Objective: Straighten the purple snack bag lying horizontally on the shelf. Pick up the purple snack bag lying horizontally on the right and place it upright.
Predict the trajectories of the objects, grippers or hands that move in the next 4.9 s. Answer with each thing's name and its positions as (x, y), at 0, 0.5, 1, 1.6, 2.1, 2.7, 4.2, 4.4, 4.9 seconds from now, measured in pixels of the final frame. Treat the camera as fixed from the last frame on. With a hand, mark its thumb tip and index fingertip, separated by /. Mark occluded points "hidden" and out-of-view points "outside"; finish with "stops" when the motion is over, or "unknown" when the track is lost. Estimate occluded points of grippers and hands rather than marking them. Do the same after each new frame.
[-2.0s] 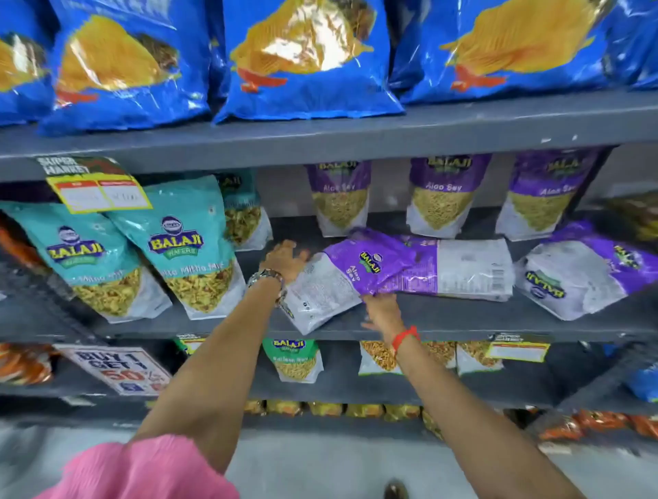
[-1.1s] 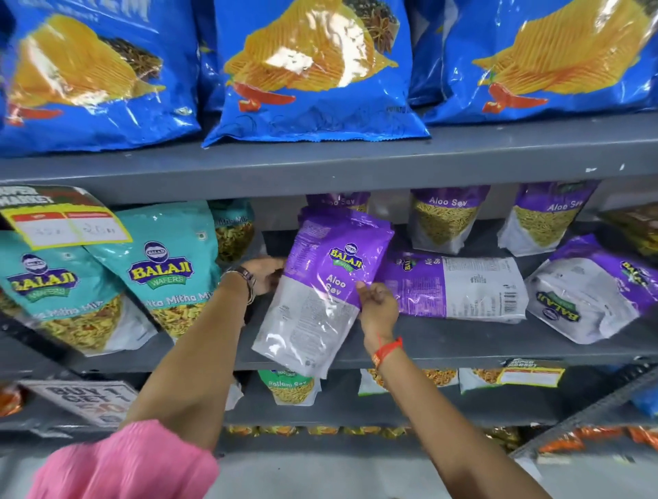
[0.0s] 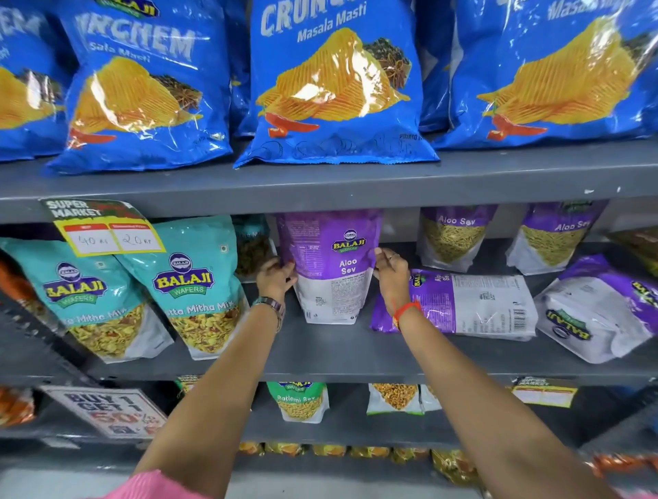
purple Aloo Sev snack bag: (331, 264) (331, 264) (311, 267) (314, 266) (322, 262) (322, 271) (304, 281) stops
purple Aloo Sev snack bag: (458, 303) (458, 303) (458, 303) (458, 303) (458, 303) (458, 303) (450, 295) (435, 282) (443, 258)
left hand: (293, 266)/(290, 258) (353, 277)/(320, 258) (293, 268)/(298, 268) (286, 260)/(283, 258) (293, 261)/(287, 263) (300, 278)/(295, 278) (413, 313)/(414, 305) (402, 275)/(411, 274) (395, 241)/(397, 229)
right hand: (375, 250)/(366, 253) (357, 272)/(352, 263) (358, 236)/(362, 225) (357, 248)/(356, 247) (361, 248)/(353, 247) (360, 275)/(353, 267) unknown

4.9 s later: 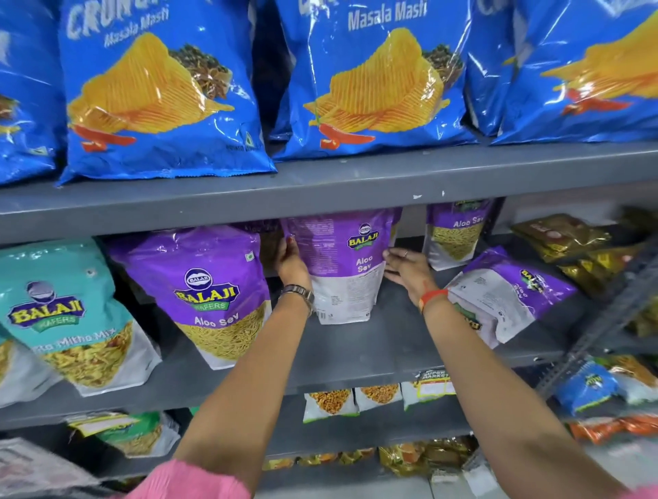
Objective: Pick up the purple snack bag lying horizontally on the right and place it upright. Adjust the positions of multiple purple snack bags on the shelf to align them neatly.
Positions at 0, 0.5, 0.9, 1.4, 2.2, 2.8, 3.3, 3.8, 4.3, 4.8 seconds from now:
purple Aloo Sev snack bag: (342, 262) (349, 265) (343, 266) (327, 269) (336, 265) (332, 281) stops
purple Aloo Sev snack bag: (504, 294) (504, 294) (504, 294) (504, 294) (504, 294) (504, 294) (504, 294) (479, 300) (475, 306) (481, 286)
left hand: (295, 248)/(298, 236) (311, 281)/(313, 262) (358, 287)/(331, 265) (303, 280)/(295, 280) (296, 278)/(291, 274) (292, 294)/(291, 288) (351, 366)/(339, 352) (448, 264)/(438, 266) (468, 275)/(466, 282) (477, 251)/(475, 272)
right hand: (382, 256)/(381, 254) (391, 252)/(381, 259) (354, 284)/(352, 286) (371, 251)/(363, 231) (376, 247)/(362, 247) (378, 275)/(366, 272) (453, 312)/(455, 306) (519, 311)/(520, 316) (546, 309)/(535, 313) (559, 287)/(548, 288)

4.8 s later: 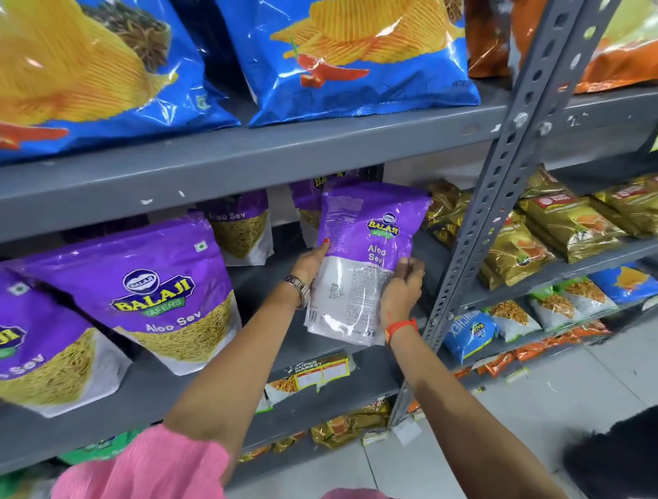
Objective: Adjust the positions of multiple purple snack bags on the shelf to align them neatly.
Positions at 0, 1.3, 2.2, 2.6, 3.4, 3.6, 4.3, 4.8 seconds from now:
purple Aloo Sev snack bag: (364, 262) (319, 247) (306, 252) (297, 252) (298, 245) (297, 245) (301, 263) (341, 256)
left hand: (333, 234)/(340, 254) (296, 273)/(288, 268) (313, 277)/(305, 258) (277, 278)/(276, 271) (256, 263)/(245, 256) (259, 254)/(260, 256) (256, 278)/(262, 279) (307, 267)/(318, 270)
right hand: (407, 260)/(400, 261) (366, 236)/(351, 236) (328, 261)/(333, 251) (327, 220)/(319, 212) (343, 223)/(335, 222) (336, 226)/(322, 227) (345, 251)/(333, 250) (375, 249)/(365, 245)

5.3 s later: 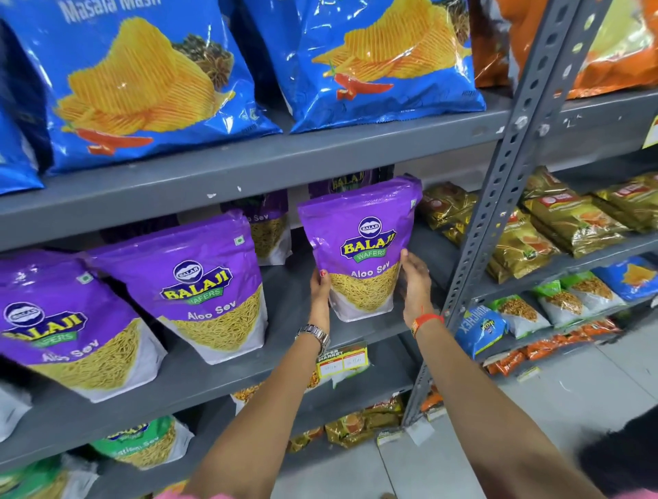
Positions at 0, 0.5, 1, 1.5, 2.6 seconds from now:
purple Aloo Sev snack bag: (193, 288) (193, 288) (197, 293) (224, 294) (217, 295)
left hand: (325, 271)/(325, 265) (216, 336)/(213, 322) (162, 302)/(174, 300) (202, 312)/(196, 303) (26, 376)/(19, 379)
right hand: (396, 252)/(394, 257) (293, 308)/(298, 308) (239, 283)/(251, 274) (259, 281)/(269, 273) (95, 382)/(127, 355)

